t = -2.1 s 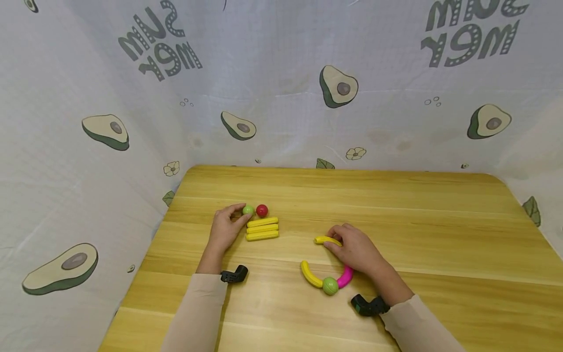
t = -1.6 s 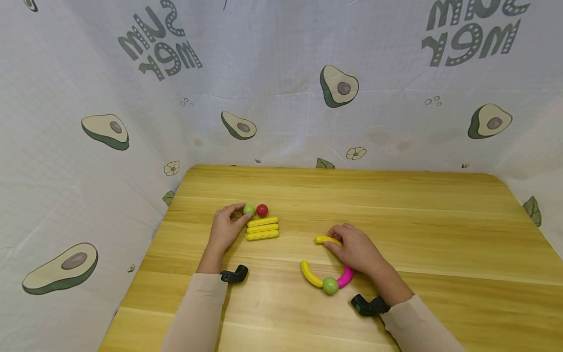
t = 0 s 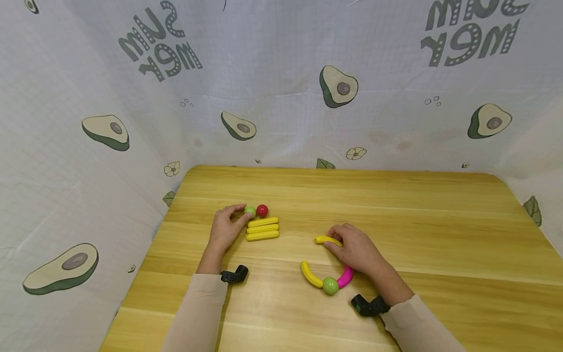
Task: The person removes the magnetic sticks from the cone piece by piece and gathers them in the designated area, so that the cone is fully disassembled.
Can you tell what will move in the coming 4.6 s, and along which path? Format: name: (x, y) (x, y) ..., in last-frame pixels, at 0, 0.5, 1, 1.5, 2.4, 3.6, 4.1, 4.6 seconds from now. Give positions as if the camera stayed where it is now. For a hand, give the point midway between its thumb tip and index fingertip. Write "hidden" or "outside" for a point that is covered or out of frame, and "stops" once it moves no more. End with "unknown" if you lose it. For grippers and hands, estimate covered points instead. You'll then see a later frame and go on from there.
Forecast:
green magnetic ball: (330, 286) (330, 286) (330, 286) (330, 286) (330, 286) (309, 262) (305, 239) (310, 232)
green magnetic ball: hidden hidden hidden hidden hidden (346, 257) (338, 258) (329, 262)
curved yellow magnetic stick: (329, 240) (329, 240) (329, 240) (329, 240) (329, 239) (346, 234) (347, 243) (341, 249)
curved yellow magnetic stick: (310, 276) (310, 276) (310, 276) (310, 276) (310, 276) (305, 241) (310, 225) (326, 223)
curved pink magnetic stick: (347, 277) (347, 277) (347, 277) (347, 277) (347, 277) (330, 270) (321, 260) (317, 258)
left hand: (258, 210) (258, 211) (258, 210) (258, 210) (257, 208) (324, 240) (339, 261) (343, 268)
right hand: (338, 244) (338, 244) (338, 244) (338, 244) (337, 244) (356, 237) (355, 241) (350, 244)

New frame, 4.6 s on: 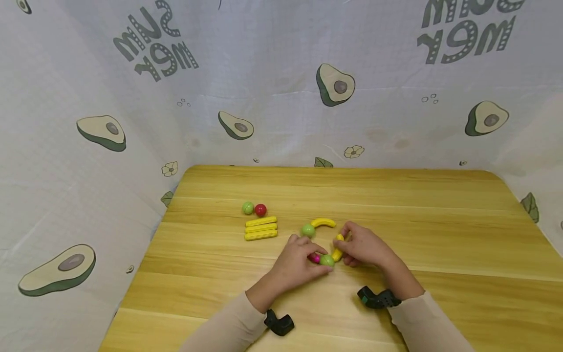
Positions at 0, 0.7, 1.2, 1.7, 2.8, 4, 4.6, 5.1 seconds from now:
green magnetic ball: (308, 231) (311, 229) (315, 231) (317, 232) (317, 243) (317, 247) stops
green magnetic ball: (327, 261) (324, 262) (322, 263) (321, 265) (321, 279) (326, 286) stops
curved yellow magnetic stick: (339, 247) (364, 231) (388, 224) (387, 221) (390, 225) stops
curved yellow magnetic stick: (324, 222) (328, 223) (334, 228) (337, 230) (334, 236) (400, 216) (400, 224) (399, 225)
curved pink magnetic stick: (315, 257) (313, 256) (312, 252) (311, 253) (309, 255) (313, 273) stops
left hand: (341, 266) (338, 266) (338, 267) (336, 268) (335, 248) stops
right hand: (348, 242) (377, 225) (399, 220) (395, 217) (345, 240) (414, 218) (416, 227) (419, 222)

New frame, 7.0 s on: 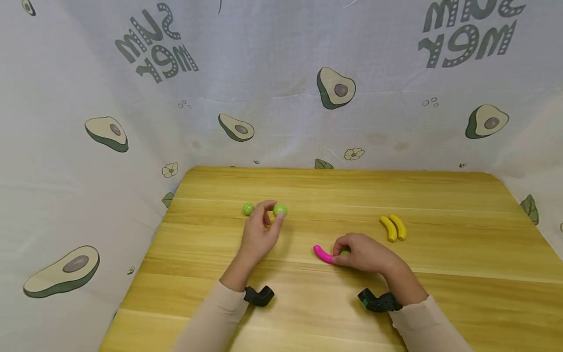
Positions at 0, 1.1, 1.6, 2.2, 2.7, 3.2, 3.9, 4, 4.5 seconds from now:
green magnetic ball: (280, 210) (232, 210) (234, 210) stops
green magnetic ball: (345, 255) (344, 255) (344, 255) (345, 253) (344, 253) (344, 258) (343, 265) (343, 264) (336, 266)
curved pink magnetic stick: (323, 255) (322, 253) (322, 253) (323, 250) (322, 250) (328, 246) (334, 241) stops
left hand: (290, 211) (241, 208) (243, 209) (244, 209) (245, 209) (241, 206) (252, 198) (258, 199) (310, 226)
right hand: (345, 264) (344, 262) (344, 262) (344, 260) (344, 260) (343, 257) (344, 245) stops

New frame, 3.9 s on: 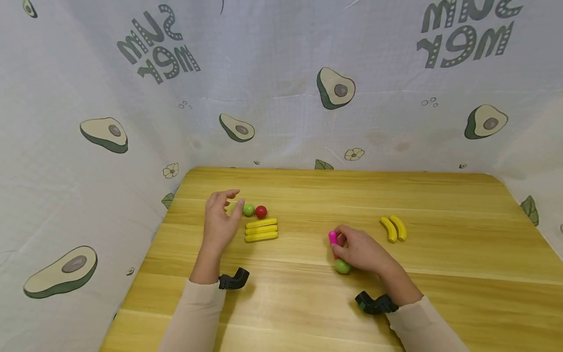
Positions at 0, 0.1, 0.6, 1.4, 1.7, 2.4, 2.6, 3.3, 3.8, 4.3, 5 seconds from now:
green magnetic ball: (342, 266) (342, 265) (335, 267) (326, 261) (325, 259) (325, 264) (325, 263) (325, 263) (320, 253) (241, 202) (224, 210)
curved pink magnetic stick: (333, 242) (334, 240) (333, 244) (334, 239) (333, 239) (347, 231) (378, 218) (412, 226) stops
left hand: (251, 197) (257, 199) (308, 226) (338, 264) (337, 262) (338, 268) (338, 268) (339, 267) (331, 254) (252, 202) (232, 209)
right hand: (343, 245) (342, 244) (341, 246) (342, 241) (343, 240) (358, 230) (386, 217) (426, 224) stops

